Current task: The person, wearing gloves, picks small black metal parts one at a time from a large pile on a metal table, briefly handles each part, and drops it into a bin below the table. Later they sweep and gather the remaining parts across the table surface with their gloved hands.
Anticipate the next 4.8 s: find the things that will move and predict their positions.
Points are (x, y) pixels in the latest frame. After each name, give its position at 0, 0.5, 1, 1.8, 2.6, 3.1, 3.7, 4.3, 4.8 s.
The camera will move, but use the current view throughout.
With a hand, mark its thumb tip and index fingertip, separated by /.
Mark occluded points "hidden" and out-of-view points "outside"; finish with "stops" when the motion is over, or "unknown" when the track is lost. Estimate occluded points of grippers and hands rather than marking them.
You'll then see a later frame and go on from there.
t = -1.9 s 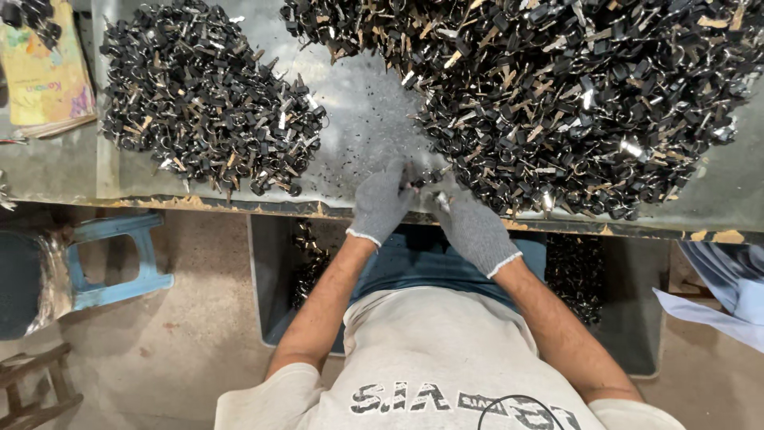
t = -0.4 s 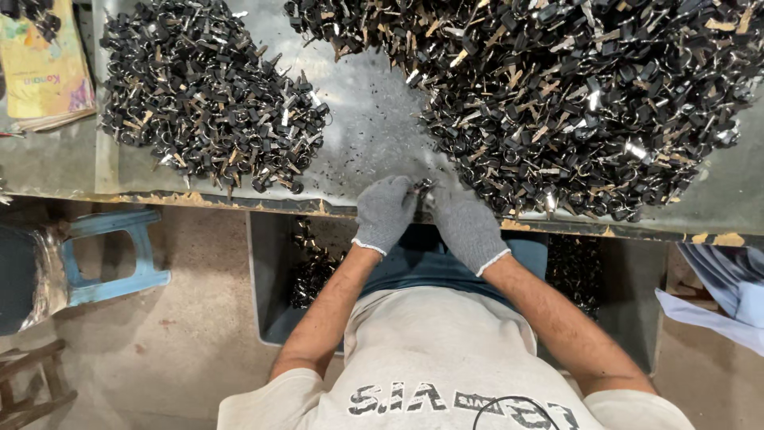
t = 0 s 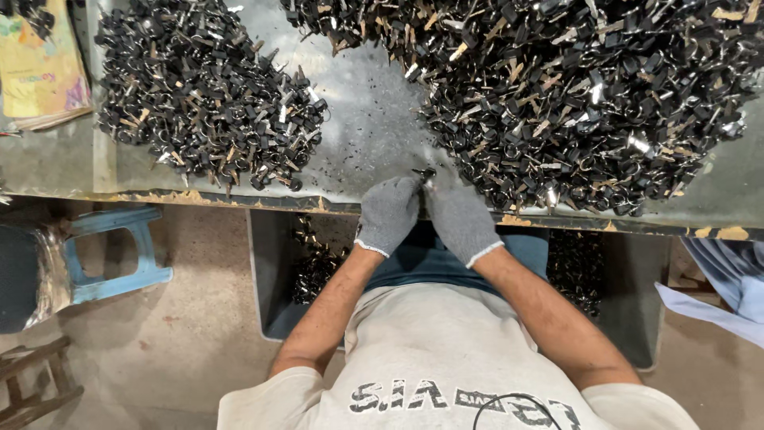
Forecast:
small metal trimming blade: (431, 184) (425, 204) (429, 194) (435, 180) (428, 190) (430, 197) stops
black-headed keys on ring: hidden hidden hidden hidden hidden hidden hidden (439, 141) (427, 169)
left hand: (415, 193)/(418, 185) (429, 179)/(434, 162) (413, 188)/(415, 177) (411, 186)/(416, 177) (409, 184)/(419, 171) (412, 191)/(413, 175) (418, 198)/(422, 185) (445, 146)/(443, 131) (416, 182)/(418, 165)
right hand: (432, 189)/(443, 155) (426, 210)/(429, 180) (428, 192)/(446, 175) (432, 191)/(437, 155) (419, 201)/(426, 197) (436, 205)/(440, 156) (448, 197)/(445, 156) (446, 208)/(454, 162) (435, 202)/(439, 178)

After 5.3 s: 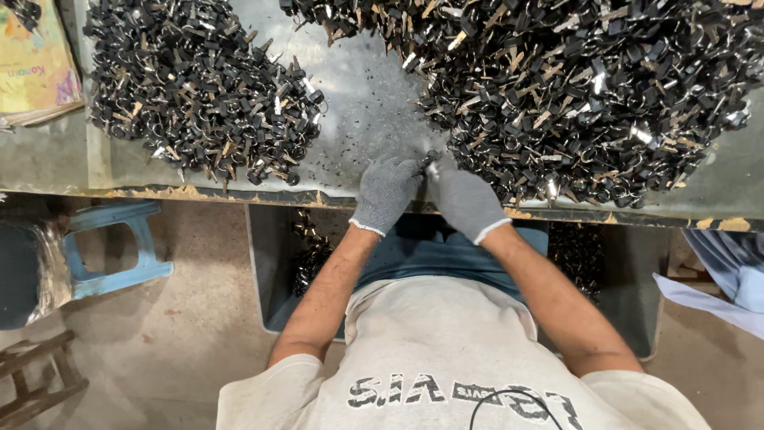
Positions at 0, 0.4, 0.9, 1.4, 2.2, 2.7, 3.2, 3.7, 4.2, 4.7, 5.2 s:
small metal trimming blade: (432, 171) (433, 186) (431, 173) (426, 178) (429, 178) (431, 169) (427, 176) (432, 177) stops
black-headed keys on ring: hidden hidden hidden hidden hidden hidden hidden hidden hidden (426, 93) (427, 162)
left hand: (416, 178)/(413, 169) (412, 187)/(410, 178) (419, 186)/(409, 186) (413, 165)/(417, 150) (411, 177)/(413, 162) (408, 177)/(413, 158) (410, 181)/(414, 169) (412, 189)/(413, 181) (409, 173)/(409, 168) (418, 99)/(417, 77) (425, 170)/(429, 144)
right hand: (429, 181)/(438, 184) (438, 194)/(449, 162) (427, 189)/(433, 180) (428, 184)/(441, 172) (437, 186)/(445, 174) (427, 182)/(439, 163) (434, 189)/(436, 163) (427, 192)/(429, 172) (434, 184)/(442, 159) (433, 193)/(445, 185) (436, 195)/(447, 153)

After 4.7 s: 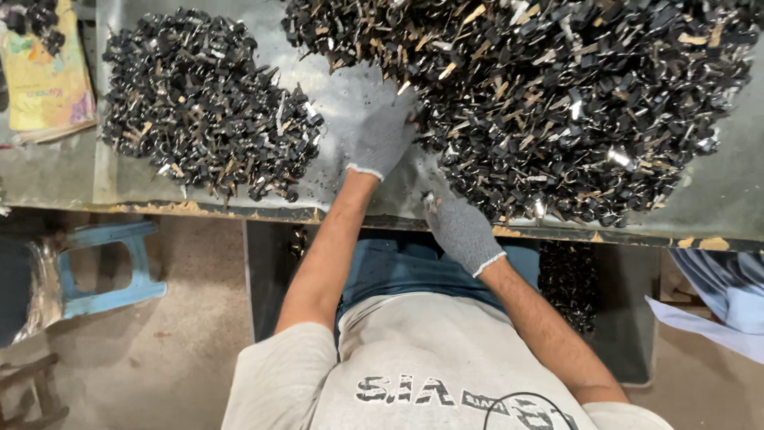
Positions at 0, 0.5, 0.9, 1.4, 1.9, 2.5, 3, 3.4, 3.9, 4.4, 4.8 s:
black-headed keys on ring: (420, 119) (422, 184) (420, 179) (423, 185) (429, 194) (423, 189) (422, 189) (426, 188) (426, 187) (426, 184) (422, 199)
left hand: (413, 125)/(412, 105) (420, 191)/(424, 167) (408, 200)/(408, 187) (410, 200)/(411, 193) (421, 210)/(413, 202) (414, 196)/(410, 184) (412, 203)/(413, 189) (410, 198)/(414, 185) (412, 203)/(417, 187) (407, 206)/(418, 189) (409, 206)/(406, 198)
right hand: (427, 214)/(439, 206) (431, 215)/(441, 175) (427, 206)/(434, 175) (436, 219)/(446, 183) (435, 215)/(446, 211) (435, 219)/(442, 210) (426, 208)/(438, 204) (435, 208)/(435, 206) (433, 207)/(444, 194) (423, 211)/(432, 206) (431, 217)/(439, 173)

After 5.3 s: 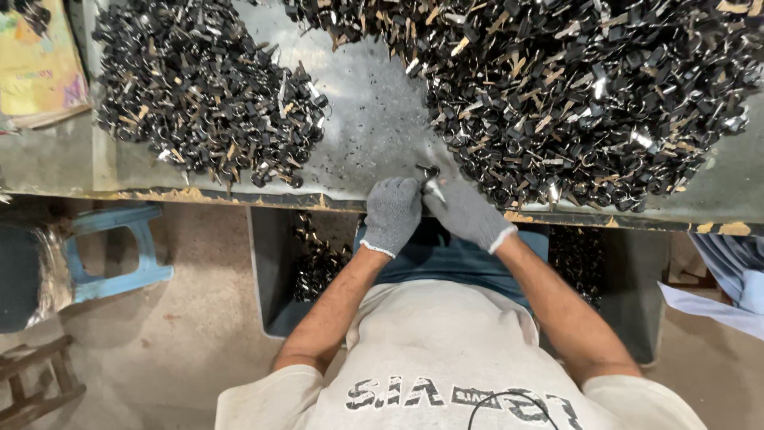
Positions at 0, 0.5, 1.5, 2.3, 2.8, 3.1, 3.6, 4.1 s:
small metal trimming blade: (434, 189) (448, 188) (448, 204) (440, 192) (437, 190) (441, 186) (447, 180) (447, 173)
black-headed keys on ring: (429, 174) (330, 131) hidden hidden hidden hidden hidden hidden
left hand: (417, 192)/(417, 188) (333, 142)/(326, 136) (293, 70)/(281, 64) (432, 118)/(432, 106) (429, 114)/(435, 92) (450, 164)/(467, 145) (423, 176)/(422, 157) (422, 183)/(421, 166)
right hand: (421, 199)/(425, 193) (441, 200)/(454, 200) (443, 217)/(453, 217) (438, 206)/(447, 203) (433, 202)/(449, 203) (435, 208)/(435, 197) (445, 194)/(452, 158) (445, 185)/(456, 180)

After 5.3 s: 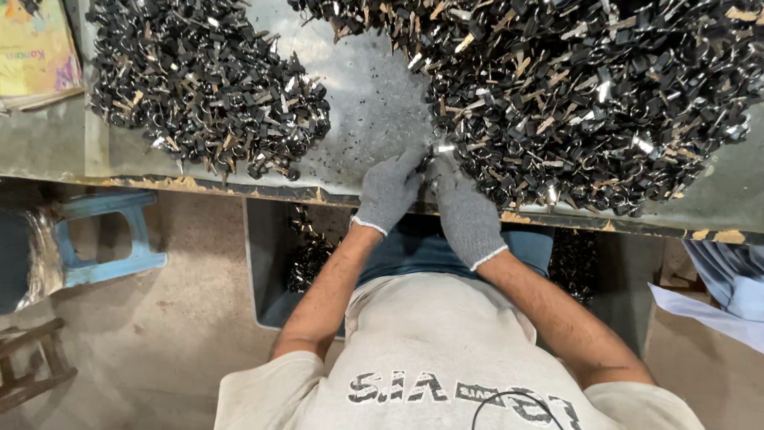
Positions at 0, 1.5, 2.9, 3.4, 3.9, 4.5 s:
small metal trimming blade: hidden (429, 197) (428, 172) (431, 179) (434, 187) (430, 179)
black-headed keys on ring: (430, 156) (415, 168) (424, 166) (430, 163) (425, 176) (392, 148)
left hand: (412, 176)/(420, 154) (403, 172)/(403, 156) (414, 177)/(416, 168) (411, 182)/(421, 166) (413, 184)/(408, 183) (392, 163)/(389, 158)
right hand: (448, 193)/(447, 164) (427, 210)/(431, 195) (427, 186)/(434, 170) (439, 189)/(444, 177) (434, 196)/(441, 149) (429, 190)/(430, 150)

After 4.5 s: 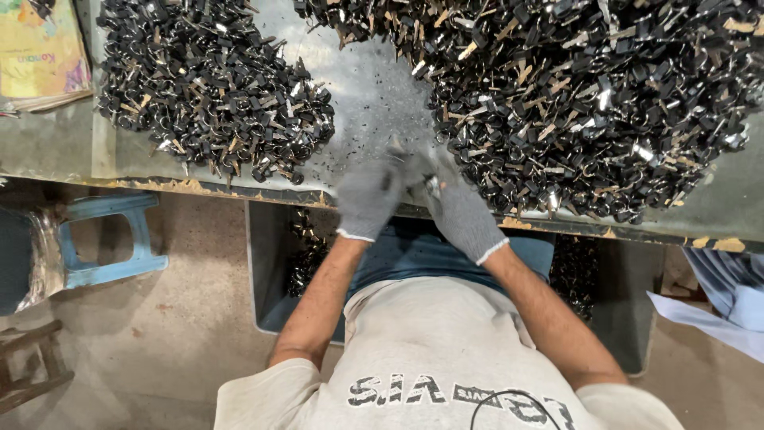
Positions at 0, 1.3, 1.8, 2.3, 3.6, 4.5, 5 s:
black-headed keys on ring: hidden (432, 171) (434, 172) (425, 166) (421, 170) (433, 171) (421, 159)
left hand: (395, 168)/(391, 163) (417, 184)/(419, 167) (418, 186)/(421, 170) (414, 186)/(428, 169) (409, 177)/(406, 159) (414, 184)/(417, 172) (412, 181)/(427, 167)
right hand: (431, 196)/(433, 156) (433, 199)/(446, 191) (443, 199)/(448, 195) (441, 197)/(446, 165) (436, 202)/(441, 156) (437, 199)/(439, 194) (436, 194)/(440, 172)

